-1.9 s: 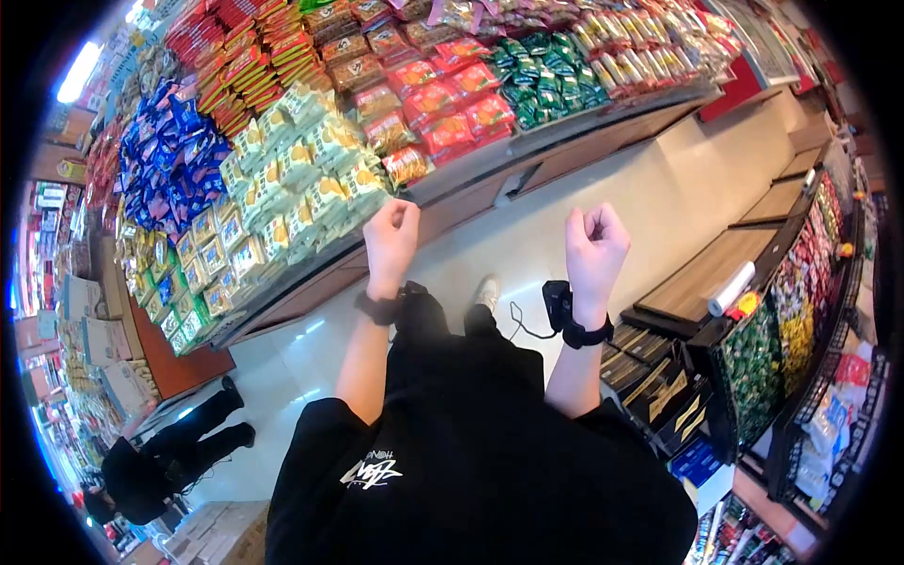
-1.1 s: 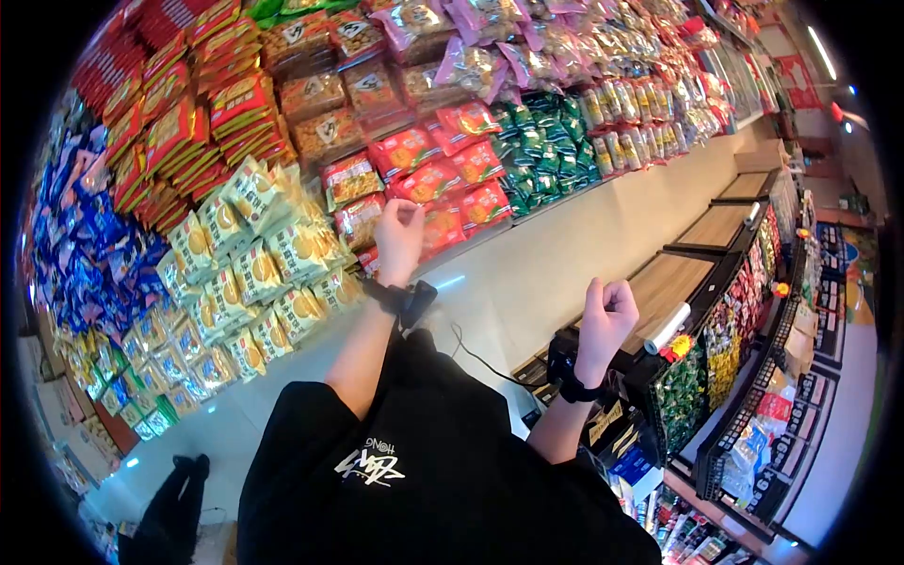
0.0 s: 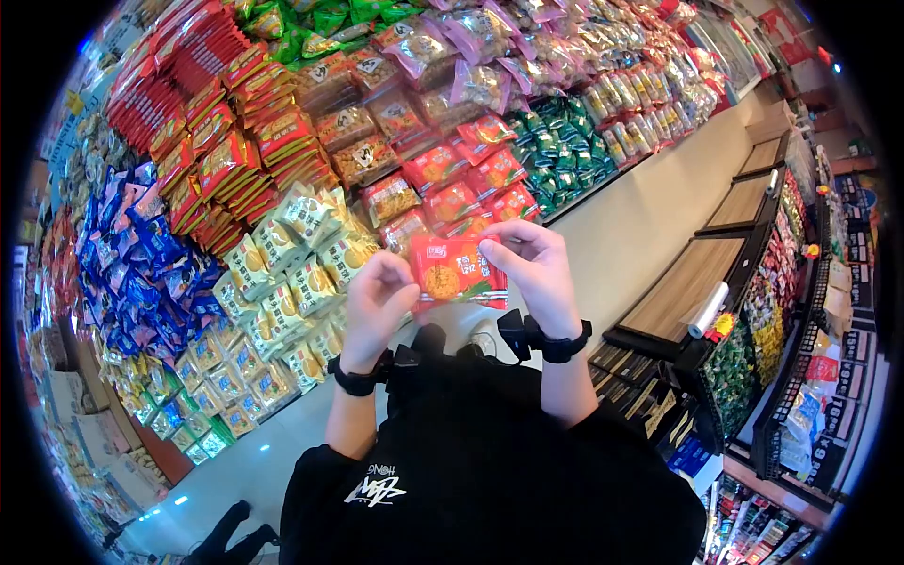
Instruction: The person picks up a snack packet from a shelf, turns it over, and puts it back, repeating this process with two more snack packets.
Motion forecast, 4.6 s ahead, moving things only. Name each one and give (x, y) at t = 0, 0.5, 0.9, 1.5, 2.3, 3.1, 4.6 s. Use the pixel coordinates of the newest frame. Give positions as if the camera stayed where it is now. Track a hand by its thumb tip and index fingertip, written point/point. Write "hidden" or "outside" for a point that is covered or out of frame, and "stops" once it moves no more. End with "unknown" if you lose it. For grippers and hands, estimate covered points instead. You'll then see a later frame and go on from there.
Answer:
red biscuit packet: (456, 268) (497, 295) (575, 369) (567, 524) outside outside outside
left hand: (416, 288)/(406, 278) (478, 299)/(462, 289) (589, 395)/(586, 382) (582, 559)/(588, 556) outside outside outside
right hand: (486, 247)/(483, 233) (550, 276)/(556, 264) (648, 395)/(655, 392) outside outside outside outside

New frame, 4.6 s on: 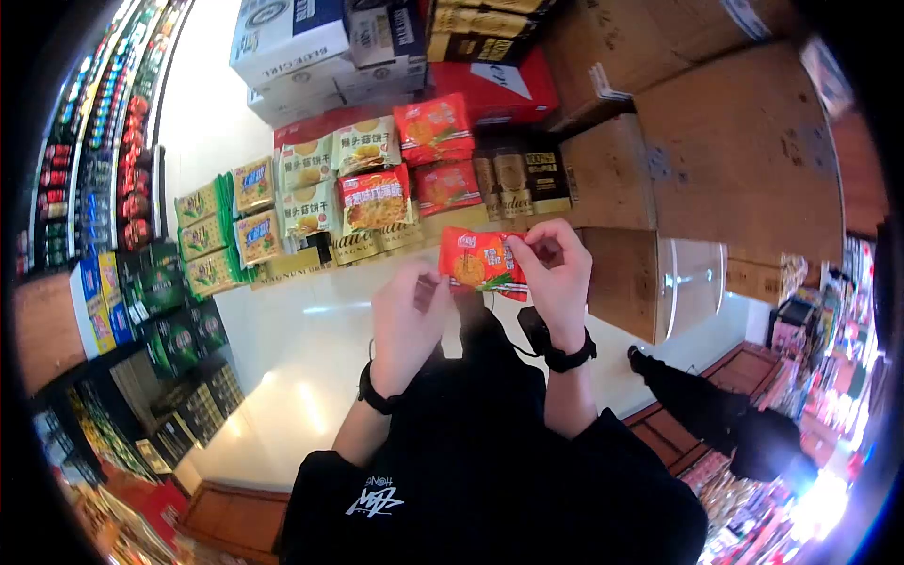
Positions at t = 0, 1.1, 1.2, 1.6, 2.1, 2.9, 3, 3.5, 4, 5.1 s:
red biscuit packet: (483, 261) (443, 184) (443, 184) (442, 186) (442, 186) (442, 186) (442, 186) hidden hidden hidden
left hand: (443, 278)/(434, 279) (470, 242)/(435, 211) (467, 246)/(445, 220) (409, 256)/(410, 250) (306, 361)/(304, 359) outside outside outside outside outside
right hand: (511, 244)/(524, 240) (468, 181)/(472, 169) (471, 177)/(476, 167) (474, 188)/(478, 186) (380, 244)/(419, 258) (276, 563)/(285, 563) outside outside outside outside

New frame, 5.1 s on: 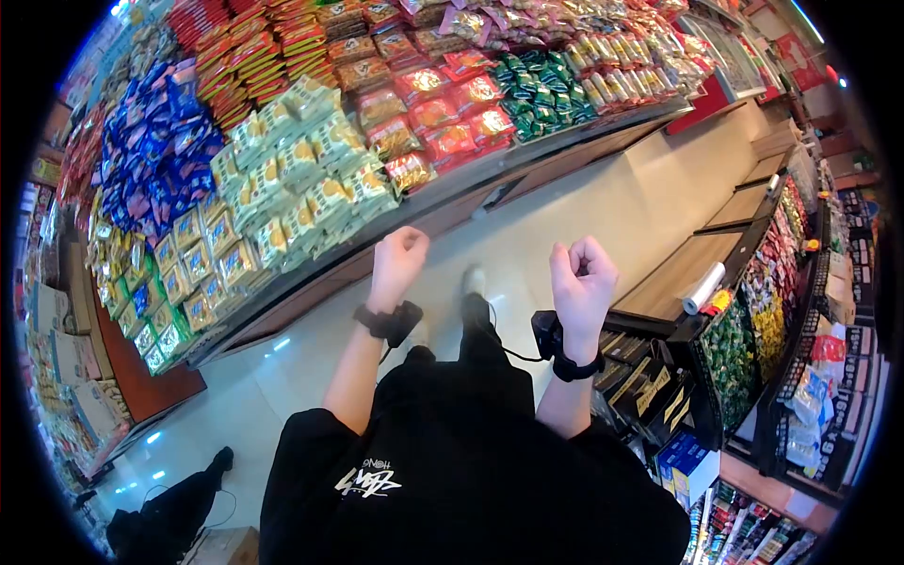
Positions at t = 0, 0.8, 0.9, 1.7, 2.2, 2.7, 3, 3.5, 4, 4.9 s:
red biscuit packet: (451, 144) (451, 144) (451, 140) (460, 102) (470, 98) (470, 101) (478, 115) (588, 213) (588, 476) outside
left hand: (423, 238)/(423, 242) (444, 148)/(447, 155) (442, 142)/(444, 147) (420, 86)/(430, 87) (434, 93)/(430, 103) (430, 95)/(419, 106) (434, 102)/(423, 111) (562, 179)/(551, 184) (592, 465)/(582, 459) outside
right hand: (558, 244)/(573, 274) (551, 113)/(564, 124) (517, 121)/(525, 131) (484, 91)/(485, 89) (500, 59)/(501, 58) (501, 67)/(504, 61) (515, 87)/(519, 80) (643, 220)/(648, 216) (611, 511)/(618, 509) outside

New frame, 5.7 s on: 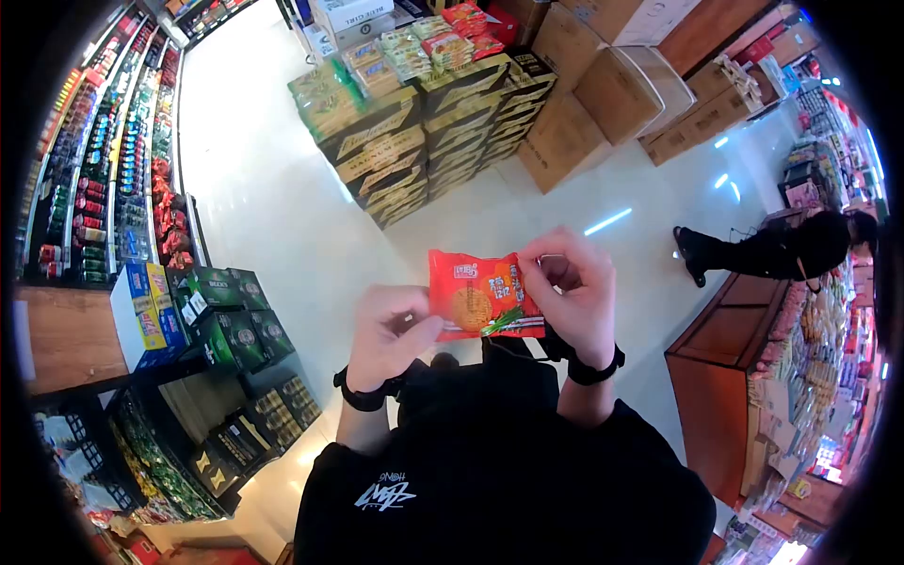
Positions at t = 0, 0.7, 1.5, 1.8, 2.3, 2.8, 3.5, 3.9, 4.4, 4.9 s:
red biscuit packet: (486, 295) (521, 61) (493, 35) (484, 42) (478, 41) (480, 42) (480, 42) hidden hidden hidden
left hand: (439, 322)/(434, 329) (497, 67)/(495, 71) (496, 41)/(482, 41) (494, 49)/(474, 47) (494, 45)/(484, 49) (462, 47)/(467, 51) (426, 329)/(461, 327) (470, 476)/(496, 463) outside outside
right hand: (528, 269)/(527, 256) (536, 33)/(538, 26) (502, 23)/(501, 19) (492, 32)/(491, 28) (489, 33)/(491, 28) (483, 11)/(495, 10) (387, 153)/(412, 134) (357, 386)/(363, 362) (317, 549)/(310, 536) outside

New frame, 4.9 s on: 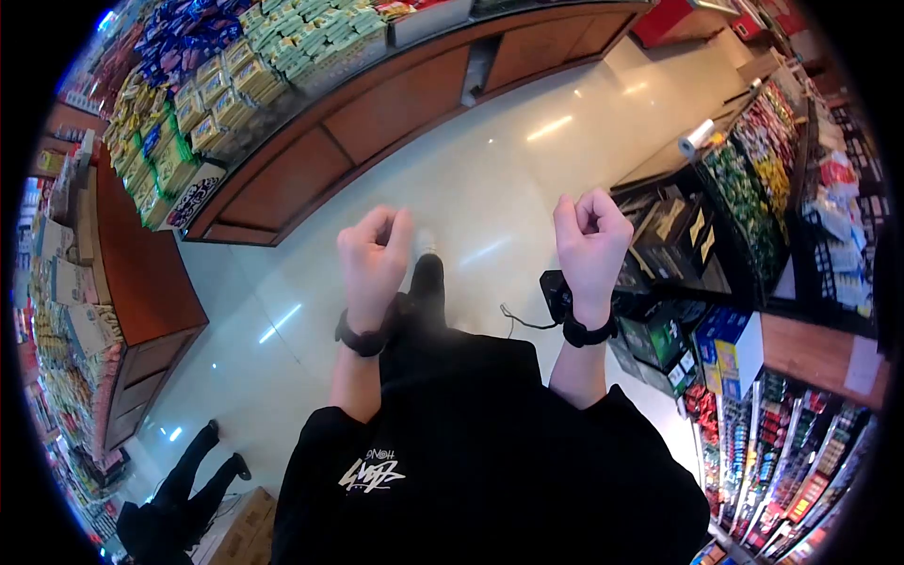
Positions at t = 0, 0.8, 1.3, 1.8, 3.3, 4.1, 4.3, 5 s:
red biscuit packet: hidden outside outside outside outside outside (578, 34) (593, 410)
left hand: (404, 213)/(395, 238) outside outside outside outside outside (557, 10)/(558, 14) (620, 389)/(616, 389)
right hand: (564, 197)/(584, 233) outside outside outside outside outside (606, 43)/(612, 48) (578, 437)/(576, 442)

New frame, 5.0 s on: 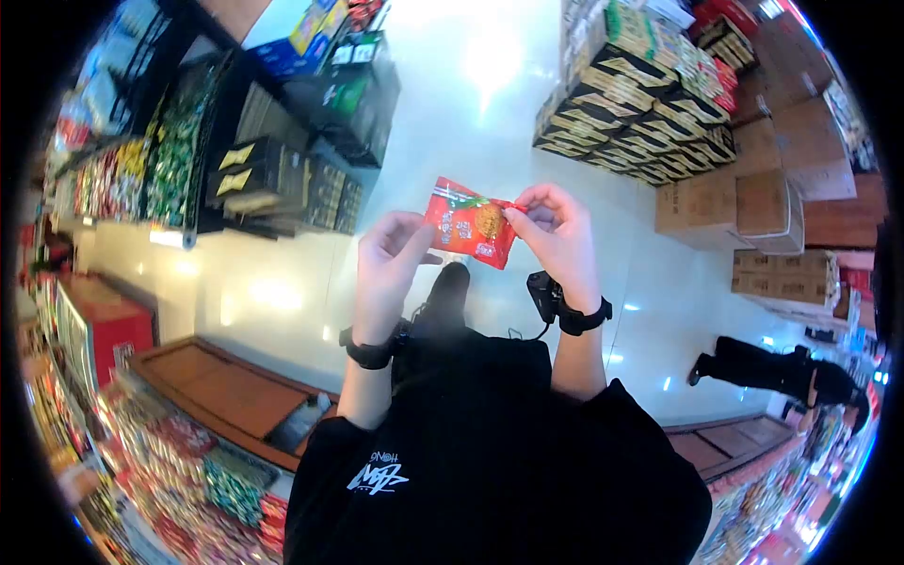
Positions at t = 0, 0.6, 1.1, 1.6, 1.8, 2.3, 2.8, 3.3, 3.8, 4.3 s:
red biscuit packet: (470, 223) (632, 141) (718, 132) (736, 120) (737, 111) (745, 104) (745, 95) (736, 100) (725, 101) (725, 101)
left hand: (428, 232)/(430, 231) (617, 119)/(616, 120) (714, 116)/(711, 116) (735, 111)/(728, 102) (735, 100)/(728, 93) (744, 92)/(739, 93) (751, 93)/(746, 94) (738, 96)/(733, 100) stops
right hand: (510, 218)/(516, 212) (659, 149)/(664, 148) (736, 137)/(738, 137) (750, 118)/(749, 118) (749, 107)/(748, 106) (748, 89)/(746, 85) (757, 100)/(756, 97) (747, 101)/(746, 98) (736, 102)/(737, 102) (736, 100)/(738, 101)

